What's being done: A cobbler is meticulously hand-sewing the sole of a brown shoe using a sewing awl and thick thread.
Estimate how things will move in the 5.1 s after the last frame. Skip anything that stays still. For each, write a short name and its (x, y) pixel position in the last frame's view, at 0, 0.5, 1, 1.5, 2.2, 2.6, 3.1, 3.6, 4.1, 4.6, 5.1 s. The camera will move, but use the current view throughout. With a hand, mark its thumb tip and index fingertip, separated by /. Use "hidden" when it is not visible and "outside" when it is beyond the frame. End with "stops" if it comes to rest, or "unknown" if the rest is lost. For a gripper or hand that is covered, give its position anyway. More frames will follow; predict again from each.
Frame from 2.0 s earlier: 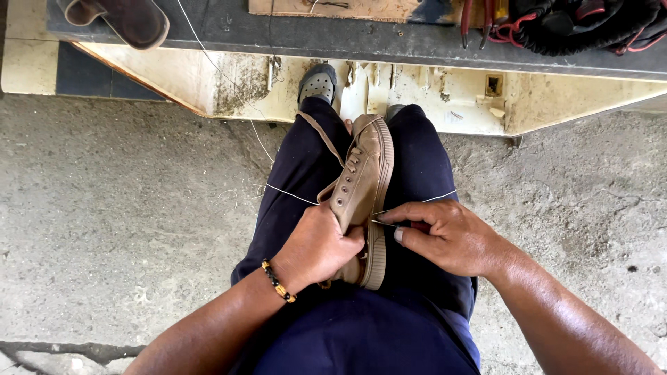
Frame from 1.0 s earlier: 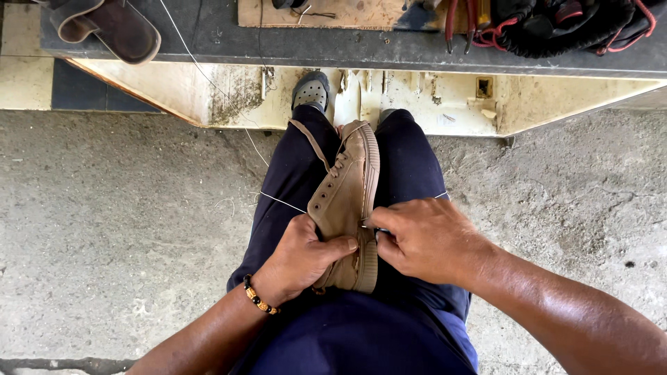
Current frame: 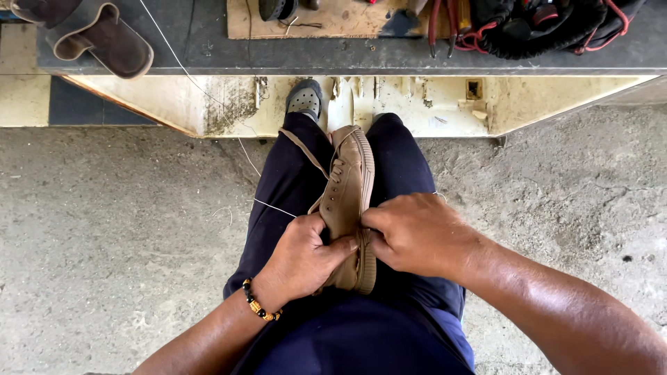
sewing awl with red and black handle: (375, 230) (382, 226) (377, 224) (376, 224) (397, 219) (392, 227) (394, 225) (406, 231) (479, 256) (438, 216) (540, 204)
thick white thread: (276, 207) (276, 207) (311, 234) (269, 222) (265, 214) (286, 215) (285, 219) (378, 223) (421, 197) (386, 204) (435, 209)
left hand: (354, 236)/(352, 233) (350, 244)/(332, 250) (289, 248)/(301, 260) (329, 234)/(340, 228) (325, 238)/(321, 235) (260, 213)/(248, 231) (263, 217)/(258, 202) (299, 220)/(299, 212) (392, 200)/(388, 203) (363, 187)/(374, 169) (366, 220)/(383, 174)
right hand: (370, 242)/(376, 238) (377, 235)/(374, 225) (375, 230)/(386, 219) (371, 230)/(380, 222) (371, 244)/(383, 216) (394, 236)/(377, 233) (381, 232)/(374, 215) (407, 244)/(389, 235) (452, 275)/(445, 236) (404, 219)/(394, 198) (501, 180)/(552, 113)

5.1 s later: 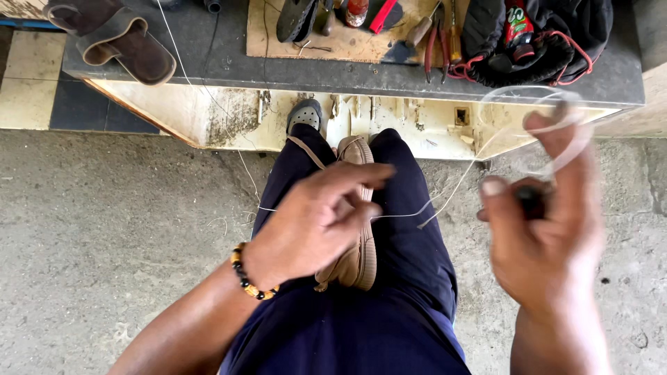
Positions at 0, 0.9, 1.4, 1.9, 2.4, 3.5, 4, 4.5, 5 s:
brown lace-up shoe: (356, 224) (356, 224) (348, 207) (347, 212) (352, 202) (344, 207) stops
sewing awl with red and black handle: (527, 200) (400, 231) (384, 237) (425, 227) (400, 257) (394, 251) (415, 252) (421, 258) (393, 245)
thick white thread: (438, 208) (386, 221) (370, 232) (379, 225) (390, 239) (382, 233) (288, 208) stops
left hand: (377, 216)/(394, 174) (318, 237)/(319, 226) (303, 218)/(276, 222) (277, 209)/(264, 190) (359, 244)/(350, 244) (338, 216)/(338, 210) (345, 223)/(348, 205) (354, 250)/(356, 243) (354, 242)/(355, 232)
right hand: (494, 182)/(535, 125) (381, 239)/(385, 210) (356, 244)/(383, 241) (402, 222)/(396, 217) (376, 260)/(375, 236) (372, 258)/(373, 226) (408, 270)/(405, 244) (416, 262)/(411, 258) (380, 251)/(371, 226)

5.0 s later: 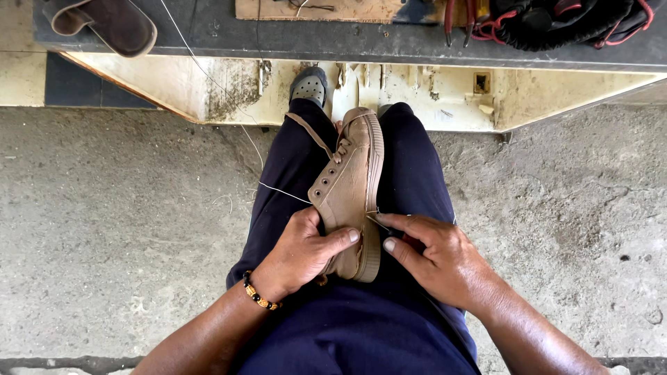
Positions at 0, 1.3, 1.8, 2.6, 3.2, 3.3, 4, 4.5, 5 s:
sewing awl with red and black handle: (401, 236) (385, 225) (405, 221) (399, 222) (381, 225) (380, 227) (394, 217) (391, 216) (388, 216)
thick white thread: (283, 193) (283, 193) (283, 193) (283, 193) (283, 193) (283, 193) (283, 193) (291, 221) (281, 194)
left hand: (358, 232)/(359, 220) (355, 240)/(354, 238) (355, 229)/(352, 230) (353, 234)/(350, 235) (349, 234)/(351, 235) (350, 235)/(352, 236) (336, 241)/(330, 237) (282, 232)/(288, 234) (352, 213)/(363, 205)
right hand: (386, 244)/(376, 215) (388, 230)/(392, 236) (398, 228)/(375, 220) (389, 231)/(372, 222) (376, 235)/(377, 229) (373, 236)/(376, 231) (390, 225)/(384, 214) (388, 223)/(386, 211) (378, 218)/(387, 214)

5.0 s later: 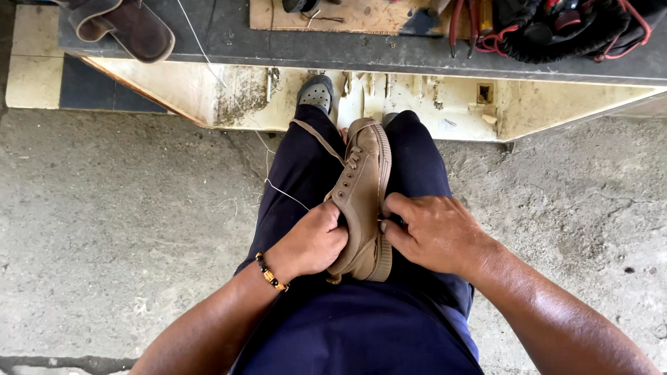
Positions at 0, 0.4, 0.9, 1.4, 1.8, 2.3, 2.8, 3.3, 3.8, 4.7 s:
sewing awl with red and black handle: (392, 219) (409, 222) (443, 236) (408, 230) (406, 238) (412, 251) (426, 240) (426, 250) (409, 227) (501, 263)
thick white thread: (289, 196) (286, 198) (404, 220) (381, 220) (380, 225) (389, 226) (394, 228) (393, 231) (385, 218) (426, 219)
left hand: (358, 216)/(368, 209) (352, 230)/(357, 230) (338, 232)/(328, 239) (240, 193)/(233, 186) (307, 224)/(302, 213) (318, 225)/(314, 221) (310, 214)/(312, 200) (322, 228)/(327, 219) (328, 237)/(330, 220) (314, 208)/(318, 209)
right hand: (383, 221)/(391, 218) (387, 226)/(413, 220) (453, 226)/(428, 238) (402, 228)/(393, 216) (396, 241)/(387, 223) (404, 261)/(392, 244) (413, 244)/(404, 225) (412, 252)/(406, 233) (401, 228)/(395, 211) (514, 259)/(488, 237)

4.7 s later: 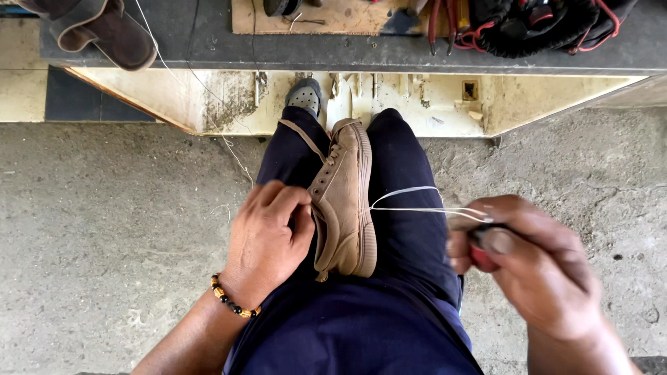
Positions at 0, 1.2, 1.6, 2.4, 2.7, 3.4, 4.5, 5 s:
sewing awl with red and black handle: (484, 246) (546, 196) (397, 209) (388, 222) (382, 228) (455, 206) (401, 233) (379, 228)
thick white thread: (412, 209) (412, 191) (384, 188) (373, 216) (369, 222) (394, 193) (287, 196) (287, 196)
left hand: (302, 204)/(307, 205) (321, 217)/(324, 217) (317, 214)/(320, 208) (318, 229)/(319, 226) (301, 219)/(286, 216) (287, 208)/(269, 194) (353, 238)/(344, 243) (353, 243)/(351, 246)
right hand: (496, 242)/(470, 221) (509, 170)/(552, 135) (390, 211)/(376, 187) (361, 234)/(387, 220) (352, 235)/(380, 230) (422, 201)/(428, 187) (391, 233)/(372, 217) (380, 234)/(383, 237)

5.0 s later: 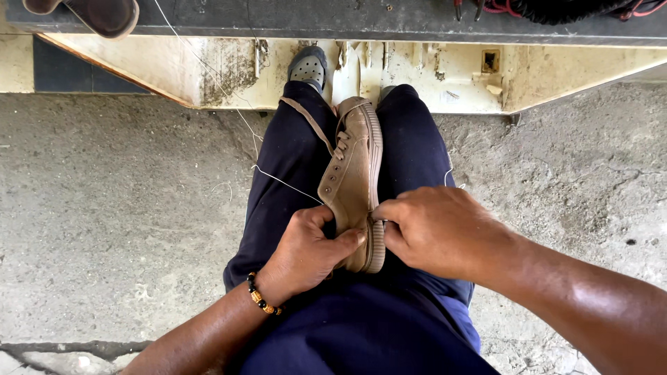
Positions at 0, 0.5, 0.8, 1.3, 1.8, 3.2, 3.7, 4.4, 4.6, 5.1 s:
sewing awl with red and black handle: (384, 222) (393, 215) (392, 215) (394, 221) (383, 219) (413, 215) (401, 217) (417, 217) (424, 206) (415, 225)
thick white thread: (289, 185) (289, 185) (289, 185) (289, 185) (289, 185) (320, 208) (323, 220) (270, 200) (270, 199) (309, 201)
left hand: (355, 236)/(353, 238) (353, 221)/(352, 217) (351, 225)/(349, 223) (355, 233)/(354, 234) (358, 233)/(355, 232) (304, 163)/(302, 162) (296, 227)/(305, 228) (357, 224)/(364, 221) (356, 223)/(358, 214) (288, 197)/(271, 212)
right hand: (385, 229)/(387, 231) (401, 217)/(380, 216) (398, 219)/(376, 215) (388, 229)/(379, 225) (377, 230)/(382, 222) (400, 224)/(391, 213) (395, 224)/(392, 214) (395, 222)/(422, 224) (394, 225)/(414, 212) (409, 234)/(394, 221)

